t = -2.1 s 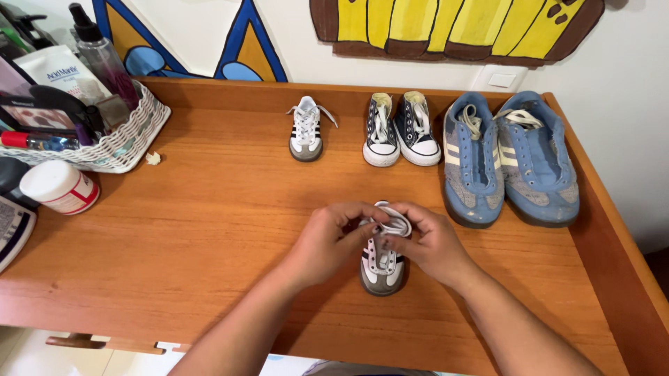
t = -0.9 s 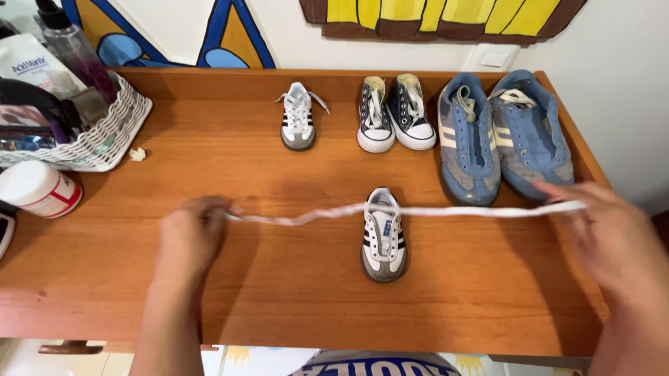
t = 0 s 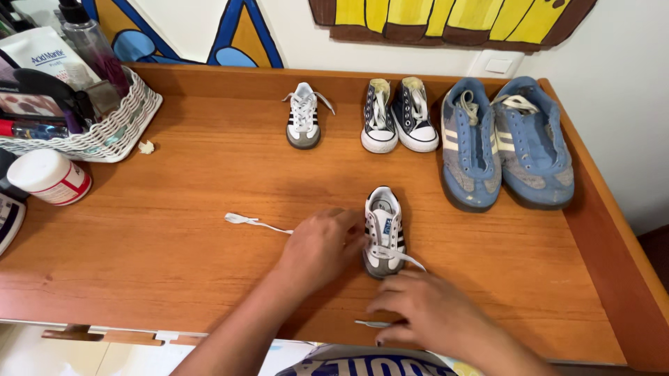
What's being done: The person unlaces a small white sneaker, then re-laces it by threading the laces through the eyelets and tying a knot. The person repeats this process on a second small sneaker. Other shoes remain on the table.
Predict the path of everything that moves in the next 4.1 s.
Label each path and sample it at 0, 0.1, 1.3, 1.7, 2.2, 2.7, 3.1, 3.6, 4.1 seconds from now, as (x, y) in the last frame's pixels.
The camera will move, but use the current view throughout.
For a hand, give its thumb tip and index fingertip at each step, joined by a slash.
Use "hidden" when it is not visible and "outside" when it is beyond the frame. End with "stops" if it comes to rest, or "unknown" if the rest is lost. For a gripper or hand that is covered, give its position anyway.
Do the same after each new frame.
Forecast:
small white sneaker with black stripes: (384, 232) (384, 232) (389, 235) (385, 234) (388, 235) (387, 236) (397, 225) (388, 229) (375, 221)
white shoelace: (368, 251) (368, 253) (345, 280) (341, 280) (341, 281) (341, 281) (309, 246) (342, 280) (342, 277)
left hand: (364, 244)/(355, 236) (356, 254)/(352, 244) (380, 241)/(378, 236) (383, 254)/(389, 248) (382, 254)/(388, 252) (383, 253)/(388, 249) (382, 255)/(381, 252) (385, 222)/(387, 223) (376, 225)/(386, 220)
right hand: (381, 329)/(382, 313) (381, 329)/(384, 318) (405, 262)/(405, 256) (398, 260)/(406, 245) (398, 256)/(399, 230) (398, 258)/(405, 228) (415, 237)/(415, 226) (411, 243)/(409, 218) (403, 212)/(402, 206)

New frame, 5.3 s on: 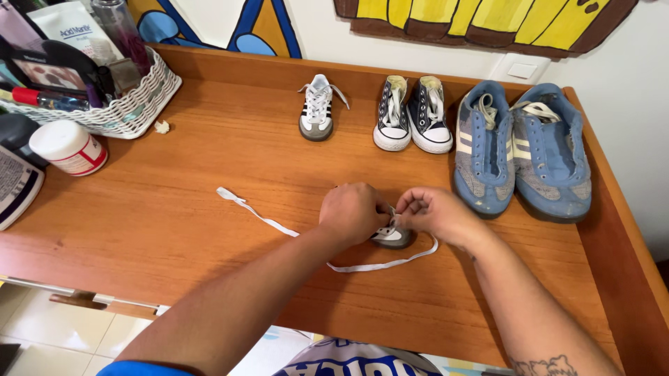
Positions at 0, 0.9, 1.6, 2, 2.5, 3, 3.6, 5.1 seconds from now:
small white sneaker with black stripes: (383, 228) (366, 216) (362, 208) (362, 208) (362, 208) (362, 208) (380, 221) (368, 224)
white shoelace: (340, 268) (343, 259) (356, 270) (385, 268) (390, 270) (398, 257) (397, 263) (395, 264)
left hand: (385, 220)/(385, 216) (285, 173)/(277, 168) (338, 223)/(342, 208) (372, 231)/(377, 219) (397, 246)/(405, 240) (389, 252)/(397, 219) (373, 218)/(379, 222) (344, 212)/(356, 210)
right hand: (393, 224)/(397, 215) (385, 239)/(394, 212) (365, 247)/(369, 215) (402, 241)/(403, 233) (419, 237)/(404, 227) (454, 201)/(447, 182) (402, 226)/(399, 218) (392, 236)/(390, 212)

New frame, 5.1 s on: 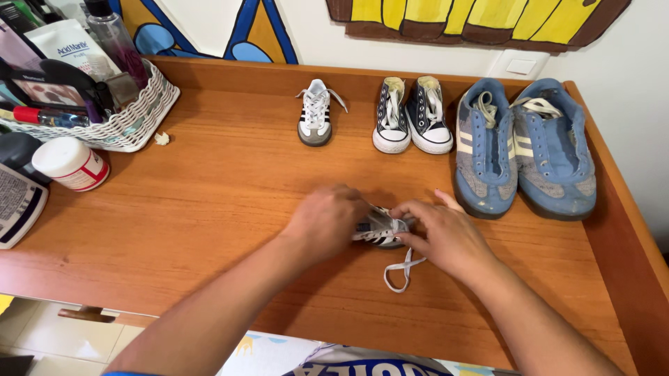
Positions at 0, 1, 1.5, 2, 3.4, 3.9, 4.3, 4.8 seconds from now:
white shoelace: (402, 266) (381, 282) (380, 280) (389, 281) (386, 251) (422, 229) (416, 246) (410, 233)
left hand: (350, 216)/(362, 213) (371, 224)/(370, 209) (375, 226)/(368, 215) (385, 210)/(382, 201) (378, 258)/(382, 197) (382, 261)/(382, 200) (388, 266)/(389, 202) (394, 263)/(395, 202)
right hand: (399, 238)/(396, 215) (402, 199)/(406, 194) (403, 187)/(407, 180) (398, 200)/(388, 193) (424, 149)/(416, 154) (404, 175)/(403, 176) (409, 247)/(423, 246) (402, 255)/(416, 227)

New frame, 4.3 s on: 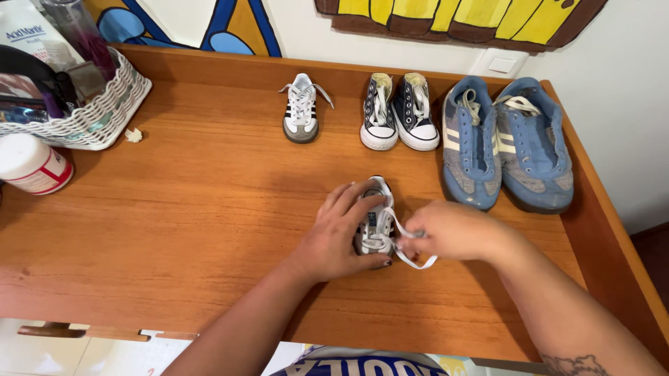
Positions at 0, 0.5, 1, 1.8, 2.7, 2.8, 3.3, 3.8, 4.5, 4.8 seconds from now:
small white sneaker with black stripes: (375, 221) (375, 218) (376, 220) (376, 219) (379, 235) (379, 235) (383, 217) (385, 225) (389, 230) (391, 231)
white shoelace: (408, 242) (401, 230) (402, 240) (402, 228) (400, 260) (399, 254) (390, 224) (391, 239) (395, 244) (397, 248)
left hand: (381, 263)/(381, 199) (387, 261)/(387, 199) (389, 264)/(385, 198) (386, 261)/(386, 200) (409, 208)/(414, 197) (401, 196)/(406, 187) (294, 177)/(306, 189) (262, 194)/(260, 204) (385, 231)/(394, 224) (392, 240)/(395, 234)
right hand: (401, 243)/(414, 242) (394, 252)/(406, 223) (408, 272)/(419, 258) (404, 216)/(400, 225) (431, 222)/(420, 193) (407, 239)/(404, 210) (438, 209)/(436, 228) (583, 158)/(563, 192) (423, 233)/(408, 215) (410, 247)/(402, 235)

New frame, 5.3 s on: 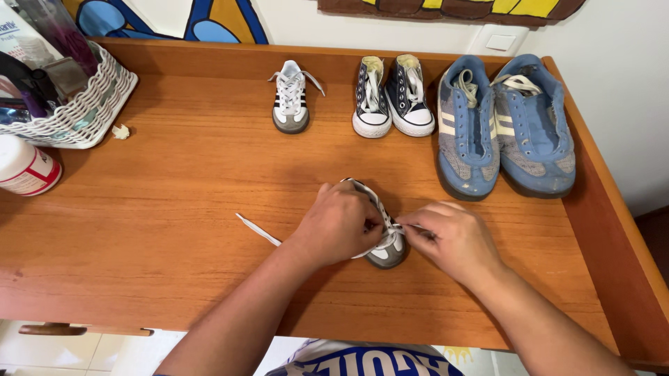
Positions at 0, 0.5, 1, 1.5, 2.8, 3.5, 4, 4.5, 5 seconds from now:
small white sneaker with black stripes: (378, 223) (378, 223) (380, 222) (384, 229) (368, 219) (363, 216) stops
white shoelace: (389, 235) (387, 237) (386, 239) (383, 236) (357, 239) (344, 224) (334, 236) (341, 235) (346, 239)
left hand: (377, 229)/(373, 226) (377, 231)/(377, 225) (380, 234)/(381, 227) (373, 220)/(376, 215) (360, 226)/(353, 202) (229, 202)/(239, 188) (322, 214)/(331, 205) (342, 234)/(343, 218) (350, 234)/(351, 222)
right hand: (407, 230)/(405, 220) (404, 236)/(401, 228) (401, 237)/(404, 230) (393, 210)/(389, 201) (382, 221)/(375, 211) (374, 230)/(367, 216) (369, 229)/(363, 222) stops

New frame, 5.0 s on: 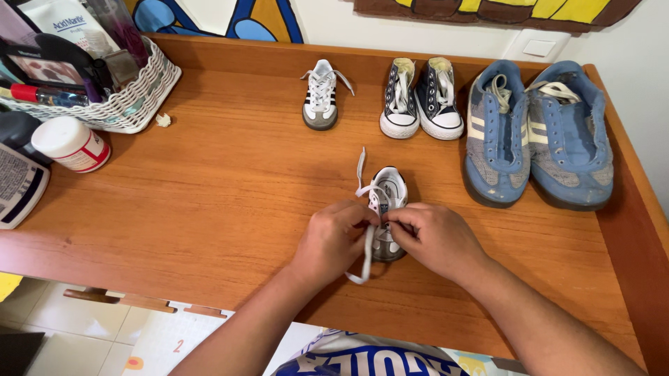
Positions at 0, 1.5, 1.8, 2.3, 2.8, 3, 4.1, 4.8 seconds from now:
white shoelace: (369, 235) (364, 236) (368, 240) (373, 232) (380, 235) (383, 235) (406, 211) (408, 220)
left hand: (373, 230)/(375, 219) (368, 232)/(367, 224) (365, 235)/(372, 225) (375, 232)/(384, 196) (392, 258)/(382, 204) (395, 261)/(384, 205) (394, 254)/(379, 207) (363, 205)/(370, 190)
right hand: (392, 228)/(387, 222) (388, 236)/(385, 228) (386, 233)/(383, 225) (388, 225)/(388, 221) (393, 222)/(392, 215) (396, 224)/(395, 216) (587, 128)/(577, 135) (569, 143)/(556, 152)

